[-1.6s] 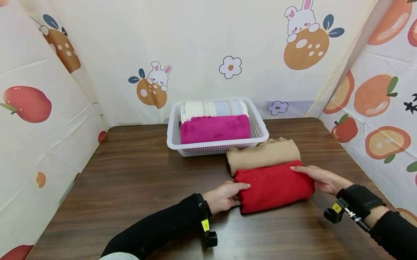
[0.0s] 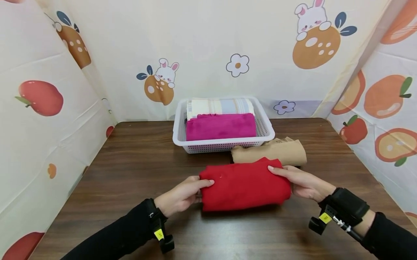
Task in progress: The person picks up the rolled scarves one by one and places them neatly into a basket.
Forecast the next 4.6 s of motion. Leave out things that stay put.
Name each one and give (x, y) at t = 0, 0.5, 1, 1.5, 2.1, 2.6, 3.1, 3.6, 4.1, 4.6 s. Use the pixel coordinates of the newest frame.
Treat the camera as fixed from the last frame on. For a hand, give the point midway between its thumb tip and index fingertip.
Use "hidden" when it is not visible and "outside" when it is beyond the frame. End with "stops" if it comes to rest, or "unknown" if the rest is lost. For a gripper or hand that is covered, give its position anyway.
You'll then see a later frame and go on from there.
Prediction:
rolled red scarf: (245, 186) (239, 173) (237, 163) (233, 145) (228, 125) (227, 112) (226, 100) (224, 93) (221, 92) (221, 99)
left hand: (214, 182) (208, 171) (205, 158) (198, 142) (192, 118) (190, 104) (189, 94) (189, 85) (189, 85) (191, 94)
right hand: (268, 171) (263, 158) (267, 146) (266, 129) (261, 110) (259, 97) (256, 86) (255, 83) (251, 83) (248, 92)

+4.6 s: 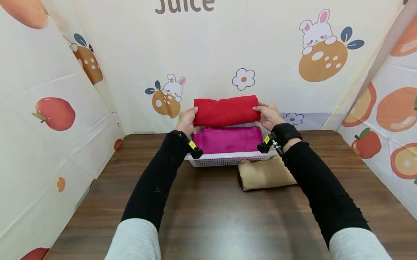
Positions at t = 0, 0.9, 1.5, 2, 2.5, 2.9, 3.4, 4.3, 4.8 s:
rolled beige scarf: (270, 173) (270, 173) (270, 173) (270, 173) (270, 173) (277, 174) (277, 173) (270, 179) (263, 186)
left hand: (198, 106) (198, 116) (194, 117) (225, 159) (228, 167) (238, 168) (250, 170) (242, 171) (232, 177)
right hand: (254, 104) (257, 111) (284, 112) (320, 145) (319, 158) (308, 159) (300, 164) (300, 169) (294, 175)

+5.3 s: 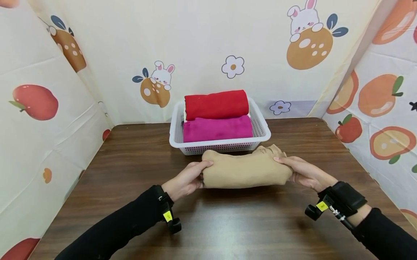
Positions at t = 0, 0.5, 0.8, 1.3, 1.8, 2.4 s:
rolled beige scarf: (246, 170) (237, 158) (232, 148) (224, 136) (222, 127) (220, 125)
left hand: (213, 165) (202, 149) (197, 142) (191, 132) (192, 122) (190, 120)
right hand: (274, 162) (267, 148) (262, 138) (252, 125) (248, 117) (247, 117)

